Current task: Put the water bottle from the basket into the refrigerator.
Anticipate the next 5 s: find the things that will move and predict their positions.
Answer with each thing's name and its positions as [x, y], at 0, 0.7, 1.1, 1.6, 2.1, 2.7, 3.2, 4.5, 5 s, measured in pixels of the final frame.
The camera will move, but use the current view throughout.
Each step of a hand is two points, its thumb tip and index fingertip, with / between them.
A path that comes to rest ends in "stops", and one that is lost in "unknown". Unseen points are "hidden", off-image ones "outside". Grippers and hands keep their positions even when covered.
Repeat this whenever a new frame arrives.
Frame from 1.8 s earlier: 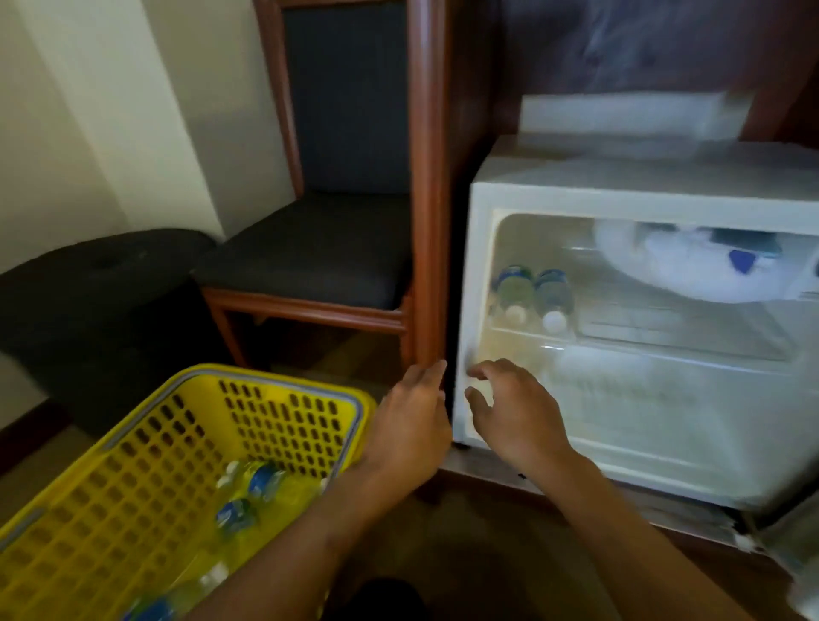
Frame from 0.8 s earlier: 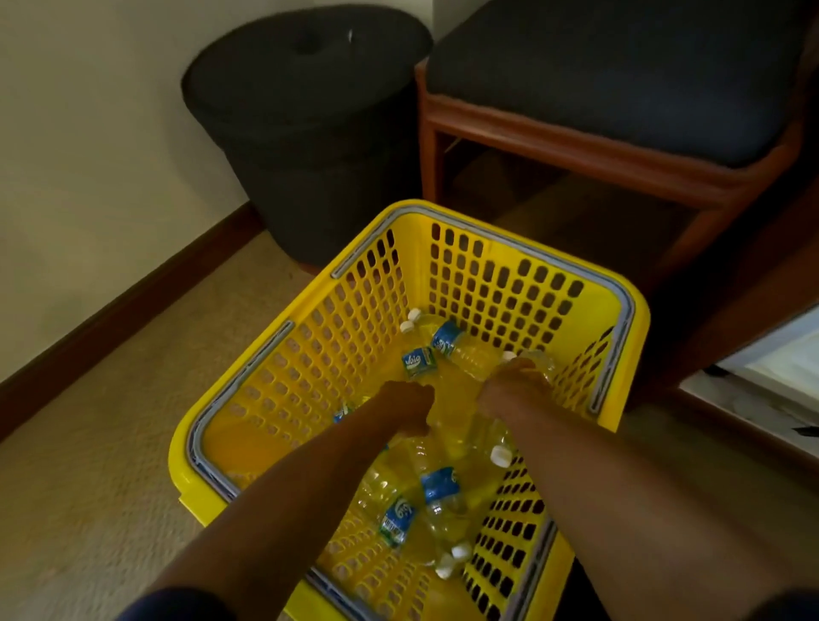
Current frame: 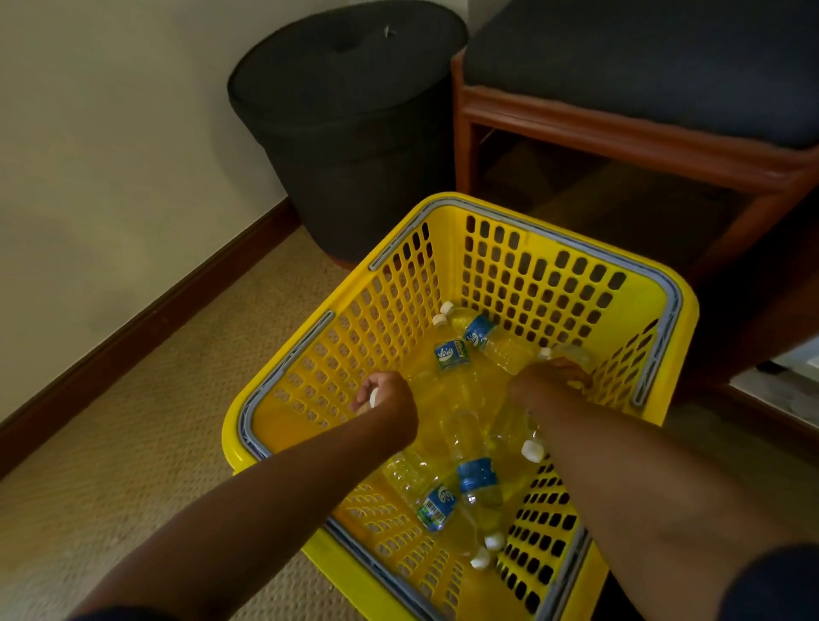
water bottle with blue-green label: [379, 401] [425, 336] [649, 327] outside outside outside outside outside outside
water bottle with blue-green label: [566, 364] [574, 340] outside outside outside outside outside outside outside
left hand: [398, 442]/[368, 423] [434, 339]/[395, 351] [719, 328]/[662, 370] outside outside outside outside outside [657, 319]/[667, 308]
right hand: [518, 392]/[558, 376] [568, 318]/[565, 323] outside outside outside outside outside outside [793, 337]/[777, 311]

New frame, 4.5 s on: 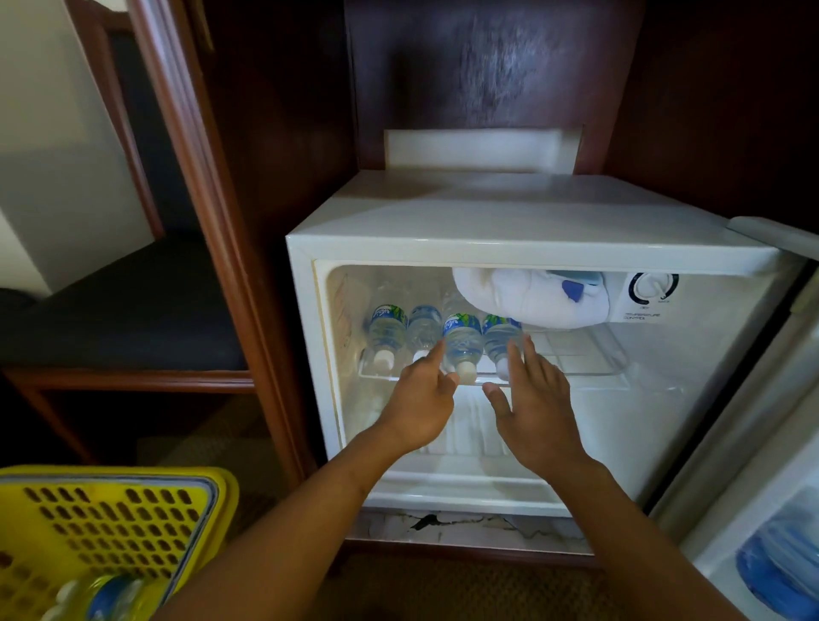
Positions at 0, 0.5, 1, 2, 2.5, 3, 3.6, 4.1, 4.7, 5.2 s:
water bottle with blue-green label: outside outside outside outside outside [291, 530] [553, 403] [566, 366] [562, 354] [560, 355]
water bottle with blue-green label: outside outside outside outside [29, 567] [455, 496] [615, 401] [613, 363] [606, 351] [607, 351]
left hand: [453, 367]/[443, 333] [118, 557]/[136, 538] outside outside outside [336, 455]/[342, 461] [548, 373]/[553, 386] [571, 348]/[540, 344] [579, 356]/[539, 331] [563, 378]/[537, 349]
right hand: [491, 380]/[511, 344] [181, 537]/[187, 512] outside outside [49, 552]/[63, 522] [456, 425]/[430, 443] [601, 370]/[604, 381] [602, 348]/[639, 342] [601, 335]/[607, 336] [614, 360]/[616, 347]

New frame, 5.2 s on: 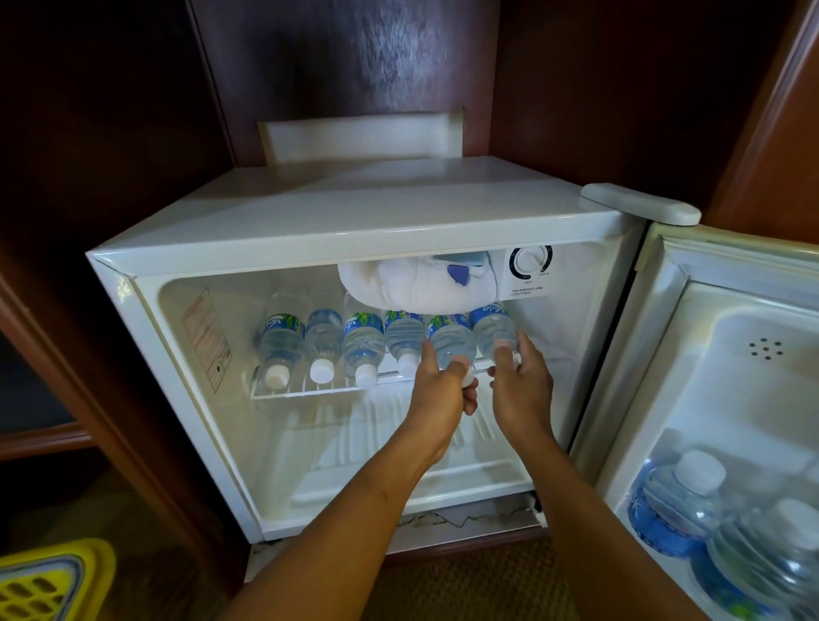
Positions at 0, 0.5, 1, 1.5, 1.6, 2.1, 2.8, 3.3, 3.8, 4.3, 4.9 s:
water bottle with blue-green label: outside outside outside outside outside outside outside outside outside [286, 541] [355, 443]
water bottle with blue-green label: outside outside outside outside outside outside outside outside outside [403, 479] [433, 412]
left hand: [460, 364]/[437, 338] [461, 339]/[430, 316] [457, 359]/[429, 318] [242, 482]/[260, 466] [118, 568]/[139, 547] outside outside outside outside [277, 575]/[286, 484] [334, 465]/[351, 416]
right hand: [502, 340]/[509, 325] [497, 343]/[512, 321] [487, 339]/[498, 322] [324, 464]/[326, 433] [223, 530]/[222, 500] outside outside outside outside [390, 514]/[419, 480] [447, 433]/[445, 395]

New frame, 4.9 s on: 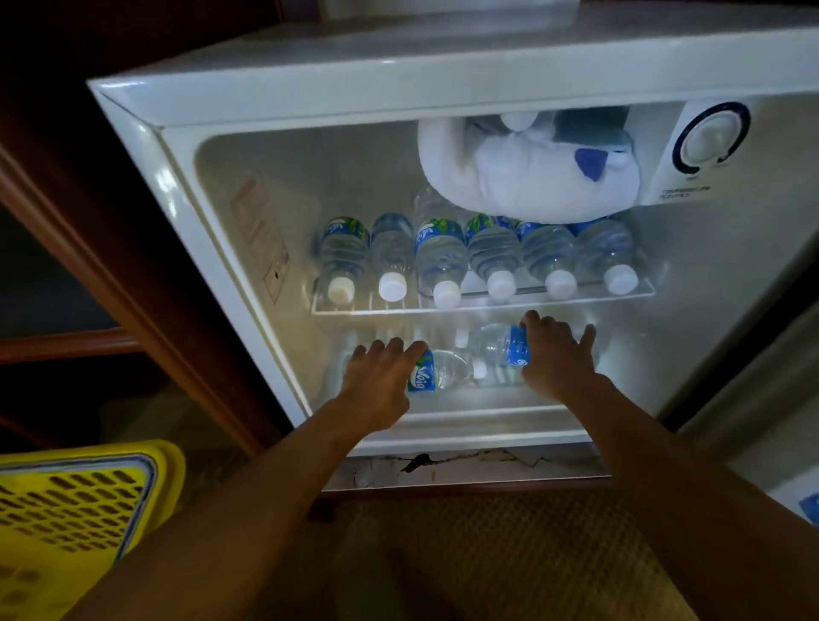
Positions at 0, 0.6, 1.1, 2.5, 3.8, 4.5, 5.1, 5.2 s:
water bottle with blue-green label: [426, 371] [424, 368] [423, 374] [414, 347] stops
water bottle with blue-green label: [512, 344] [508, 344] [509, 347] hidden hidden hidden [511, 328] [511, 328]
water bottle with blue-green label: outside outside outside outside outside outside [187, 547] [326, 501]
left hand: [400, 391]/[418, 341] [410, 388]/[417, 335] [413, 393]/[418, 339] outside outside outside outside outside/[130, 586]
right hand: [526, 369]/[527, 326] [524, 362]/[515, 313] [525, 368]/[513, 314] outside/[24, 620] outside outside outside/[236, 501] [312, 571]/[342, 458]

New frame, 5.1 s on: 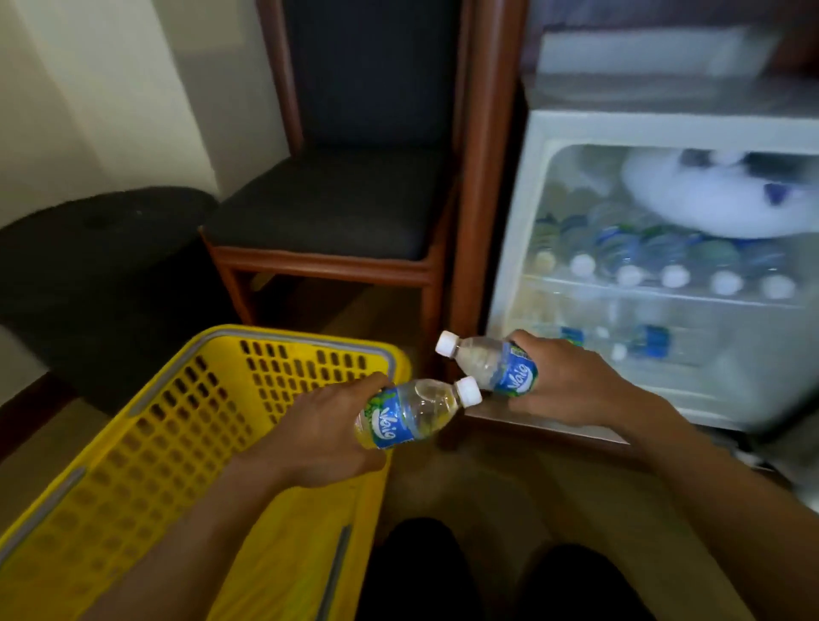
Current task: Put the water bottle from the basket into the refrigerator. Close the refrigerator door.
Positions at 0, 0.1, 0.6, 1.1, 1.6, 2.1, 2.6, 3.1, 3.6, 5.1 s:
water bottle with blue-green label: [407, 414] [463, 404] [594, 375] [582, 348] [576, 334] stops
water bottle with blue-green label: [502, 366] [562, 373] [664, 368] [649, 353] [638, 336] [640, 344] [638, 337] [636, 344] [645, 347] [645, 347]
left hand: [388, 461]/[398, 398] [443, 450]/[449, 389] [564, 396]/[573, 351] [548, 364]/[561, 325] [556, 354]/[559, 311] [545, 357]/[563, 317] [550, 349]/[563, 309] [556, 352]/[564, 313] [562, 355]/[564, 314] outside
right hand: [496, 409]/[506, 360] [552, 410]/[559, 359] [680, 392]/[668, 347] [668, 370]/[654, 333] [654, 346]/[642, 314] [654, 359]/[645, 317] [656, 352]/[643, 311] [656, 373]/[650, 330] [649, 370]/[651, 325] outside

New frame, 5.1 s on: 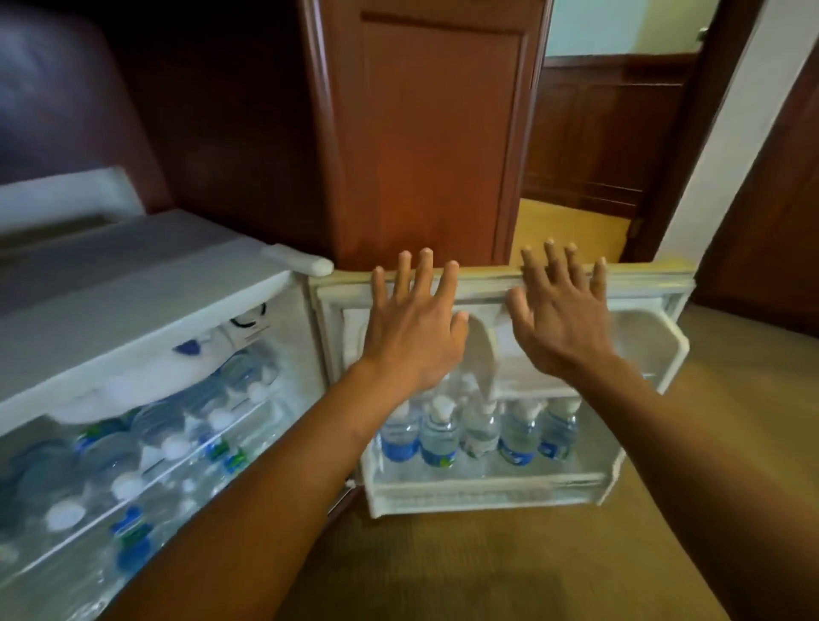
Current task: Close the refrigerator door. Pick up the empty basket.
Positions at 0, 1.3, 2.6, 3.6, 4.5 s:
white mini refrigerator door: [502, 384] [526, 526] [175, 413] [395, 455] [395, 455]
left hand: [465, 310]/[448, 260] [449, 404]/[428, 332] outside outside unknown
right hand: [515, 288]/[529, 254] [522, 376]/[522, 399] outside outside outside

